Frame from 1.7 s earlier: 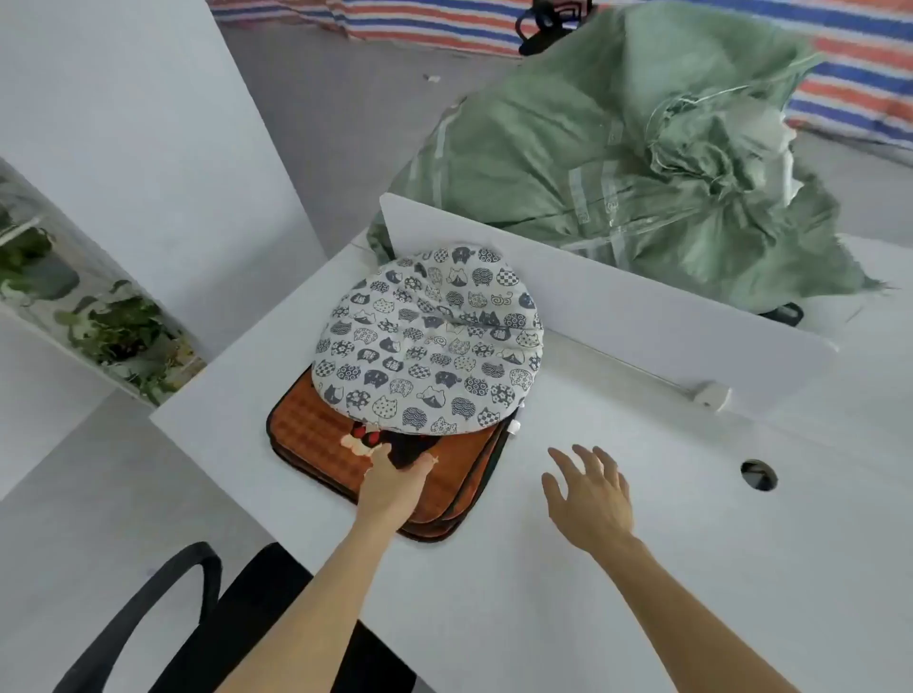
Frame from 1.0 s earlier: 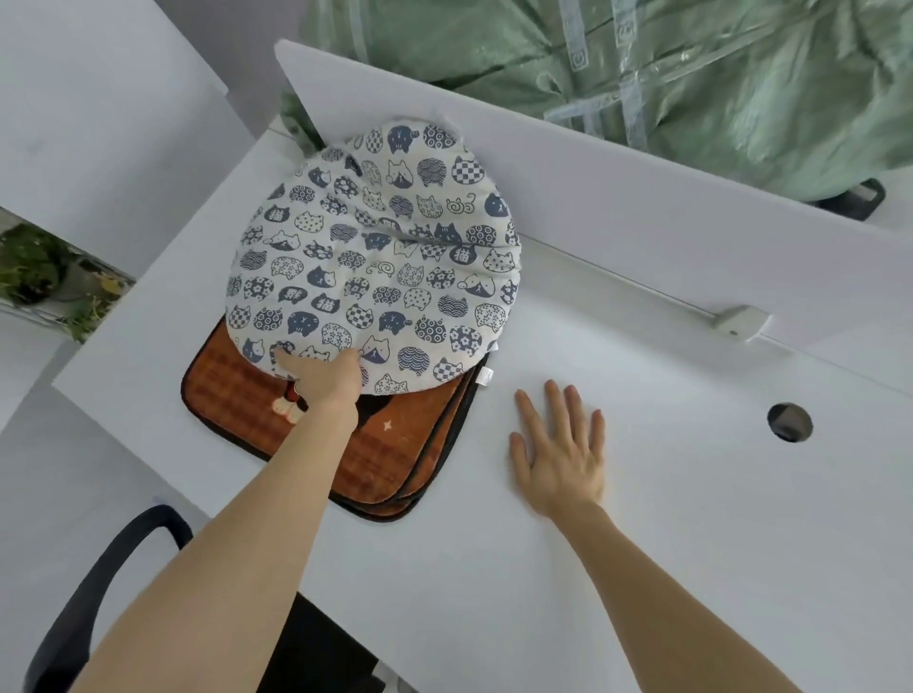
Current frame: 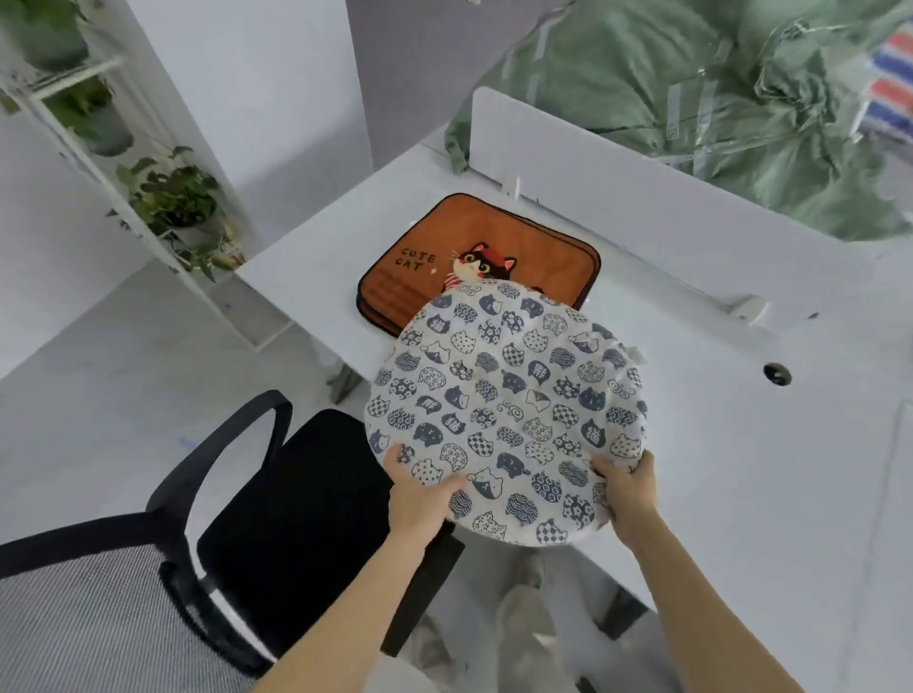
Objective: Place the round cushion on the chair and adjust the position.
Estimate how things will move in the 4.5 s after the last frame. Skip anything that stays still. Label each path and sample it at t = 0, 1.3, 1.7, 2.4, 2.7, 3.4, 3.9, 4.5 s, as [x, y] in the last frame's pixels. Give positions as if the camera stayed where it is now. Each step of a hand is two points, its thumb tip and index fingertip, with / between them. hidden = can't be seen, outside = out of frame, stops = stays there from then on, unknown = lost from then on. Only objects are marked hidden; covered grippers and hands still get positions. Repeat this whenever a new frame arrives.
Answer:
round white cat-print cushion: [506, 410] [474, 534] outside [233, 578] [261, 533] [303, 520] [305, 521] [313, 522]
left hand: [463, 475]/[403, 444] [389, 447]/[360, 424] [234, 569]/[195, 508] [221, 473]/[232, 448] [251, 457]/[262, 438] [262, 496]/[267, 468] [253, 502]/[260, 472] [301, 510]/[318, 473]
right hand: [594, 460]/[617, 453] [602, 591]/[623, 583] [491, 670]/[513, 656] [361, 598]/[389, 604] [368, 567]/[396, 563] [380, 593]/[405, 590] [384, 588]/[413, 591] [366, 551]/[400, 539]

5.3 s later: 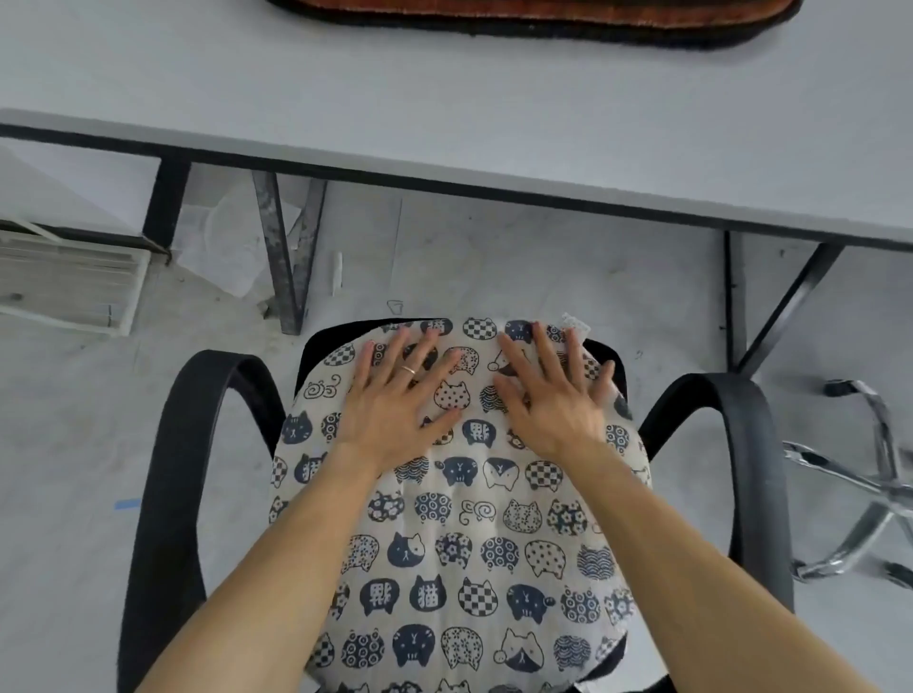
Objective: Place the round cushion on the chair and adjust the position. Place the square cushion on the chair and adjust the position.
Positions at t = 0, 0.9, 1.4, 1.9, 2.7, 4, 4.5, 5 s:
round white cat-print cushion: [459, 507] [465, 488] [466, 486] [462, 492] [457, 496] [402, 452] stops
left hand: [456, 407]/[448, 348] [432, 681]/[417, 536] [424, 677]/[418, 530] [324, 492]/[276, 513] [316, 475]/[277, 481] outside unknown
right hand: [503, 372]/[510, 330] [467, 674]/[508, 534] [483, 672]/[502, 528] [595, 479]/[647, 464] [594, 518]/[630, 516] outside unknown

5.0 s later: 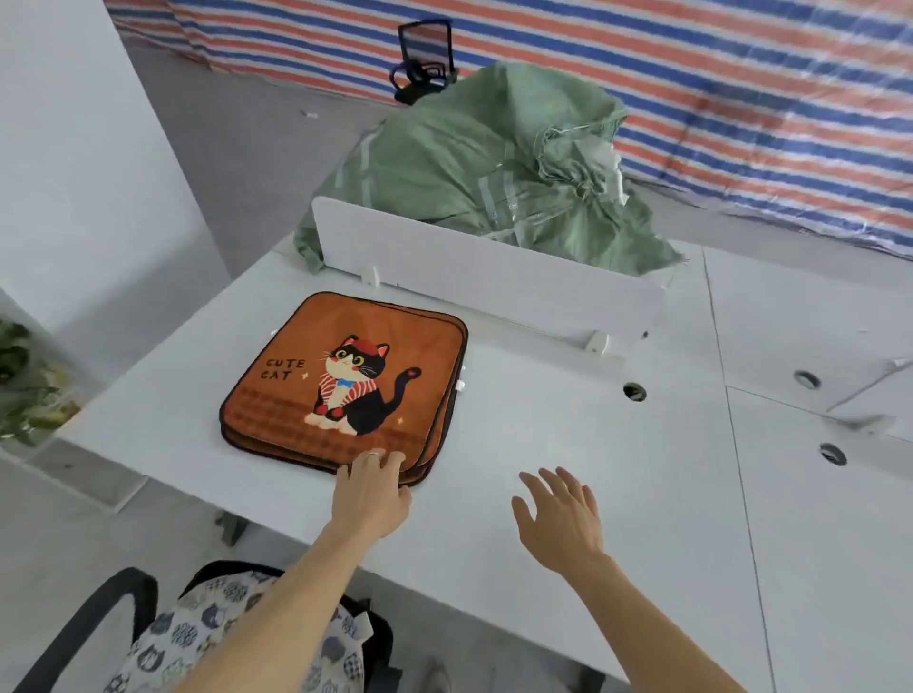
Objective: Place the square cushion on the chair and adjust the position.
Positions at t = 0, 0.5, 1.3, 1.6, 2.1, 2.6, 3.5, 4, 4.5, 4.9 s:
square orange cat cushion: [345, 380] [345, 380] [418, 388] [481, 481] [522, 556] [619, 569] hidden outside outside outside
left hand: [405, 483]/[400, 453] [407, 470]/[395, 447] [484, 416]/[482, 412] [571, 529]/[565, 521] [444, 509]/[404, 496] [547, 499]/[542, 501] outside outside outside outside
right hand: [520, 496]/[524, 470] [511, 501]/[526, 471] [560, 417]/[537, 453] [579, 504]/[571, 493] [627, 609]/[622, 586] [740, 673]/[733, 655] unknown

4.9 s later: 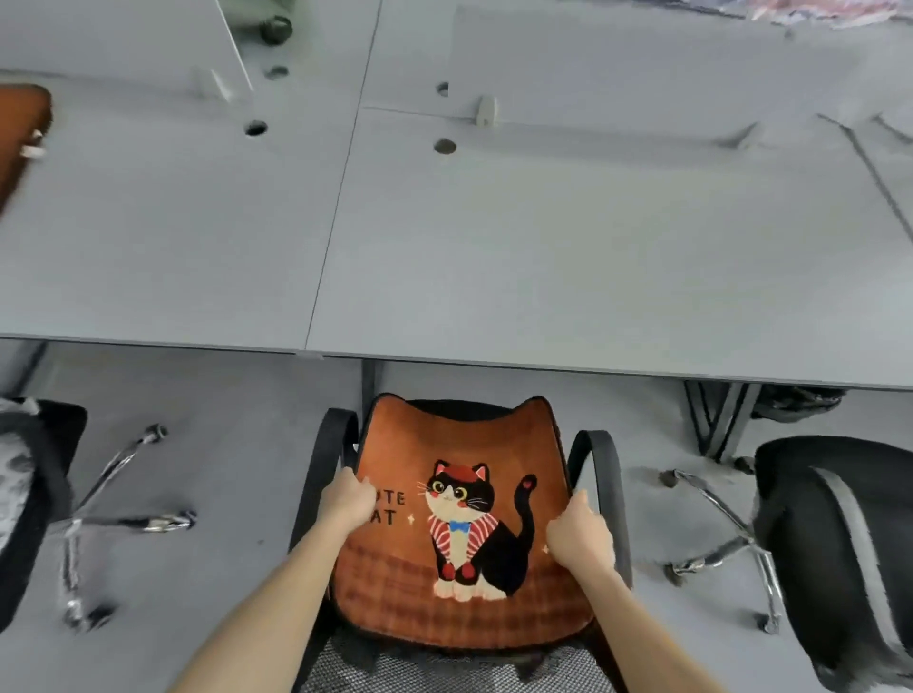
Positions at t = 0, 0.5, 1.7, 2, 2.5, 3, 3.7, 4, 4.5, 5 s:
square orange cat cushion: [461, 526] [457, 517] [455, 511] stops
left hand: [361, 479]/[358, 489] [367, 515]/[354, 517] [430, 513]/[420, 473] [428, 520]/[414, 478] [431, 498]/[420, 466] [426, 452]/[410, 419] [435, 508]/[416, 476] [448, 537]/[400, 515] [445, 541]/[401, 513] [360, 526]/[354, 522]
right hand: [568, 523]/[578, 491] [545, 534]/[544, 526] [496, 505]/[519, 478] [497, 504]/[518, 476] [498, 489]/[508, 465] [469, 436]/[488, 406] [478, 485]/[513, 463] [484, 525]/[541, 525] [483, 525]/[542, 523] [540, 517]/[559, 518]

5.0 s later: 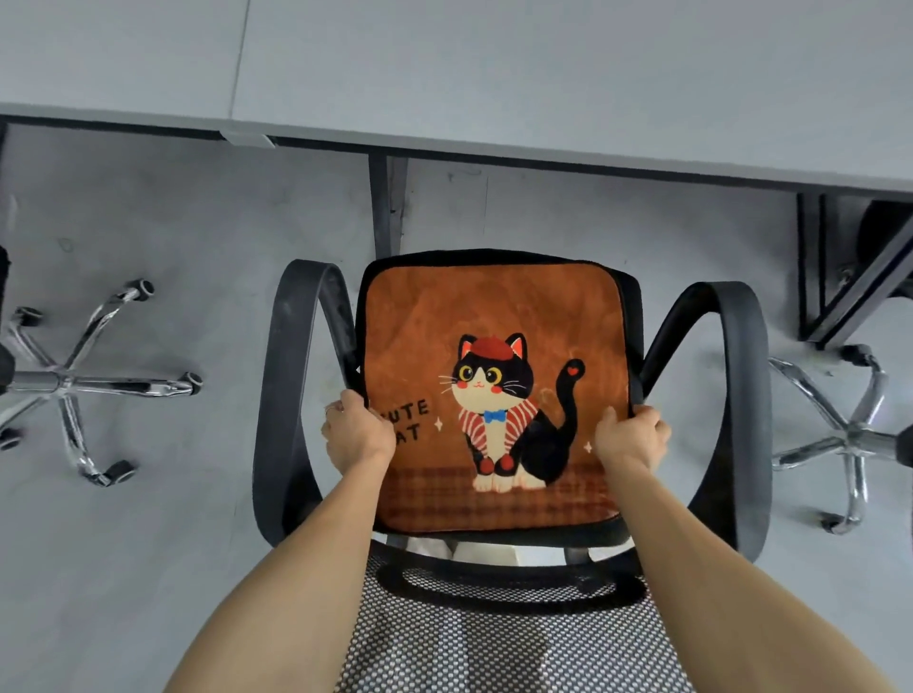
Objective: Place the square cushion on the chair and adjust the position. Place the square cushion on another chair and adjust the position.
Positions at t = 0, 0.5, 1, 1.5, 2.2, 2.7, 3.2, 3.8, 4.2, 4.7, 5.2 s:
square orange cat cushion: [495, 396] [500, 392] [500, 392] [502, 391] [352, 239] stops
left hand: [366, 411]/[359, 406] [363, 394]/[359, 394] [363, 399]/[356, 399] [432, 406]/[393, 364] [442, 483]/[432, 432] outside/[333, 514] unknown
right hand: [614, 414]/[639, 415] [629, 422]/[636, 425] [628, 416]/[635, 419] [579, 399]/[618, 380] [570, 478]/[590, 443] outside/[541, 557] unknown

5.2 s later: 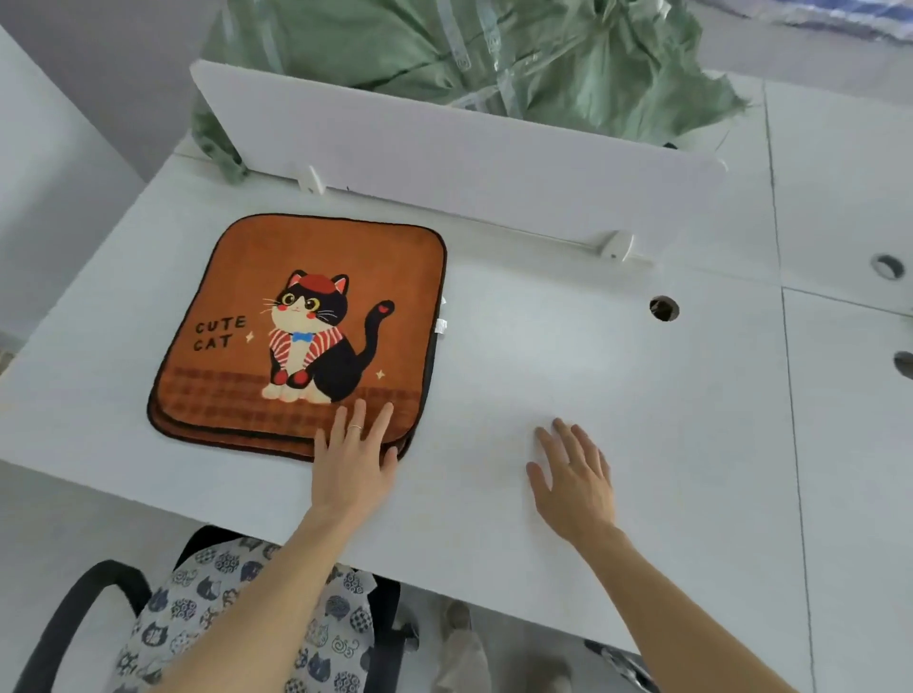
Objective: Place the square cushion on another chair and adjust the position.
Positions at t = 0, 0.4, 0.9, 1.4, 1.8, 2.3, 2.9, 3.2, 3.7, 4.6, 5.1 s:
square orange cat cushion: [302, 330] [302, 330] [307, 328] [455, 472] [537, 549] [540, 557] outside outside hidden hidden hidden
left hand: [394, 448]/[384, 404] [391, 446]/[386, 411] [385, 399]/[392, 383] [559, 598]/[533, 566] [427, 526]/[393, 492] [423, 499]/[419, 484] [730, 522]/[713, 513] outside unknown
right hand: [536, 462]/[543, 428] [539, 471]/[546, 433] [529, 430]/[539, 439] [610, 510]/[591, 491] [682, 612]/[682, 583] [668, 618]/[691, 595] outside unknown

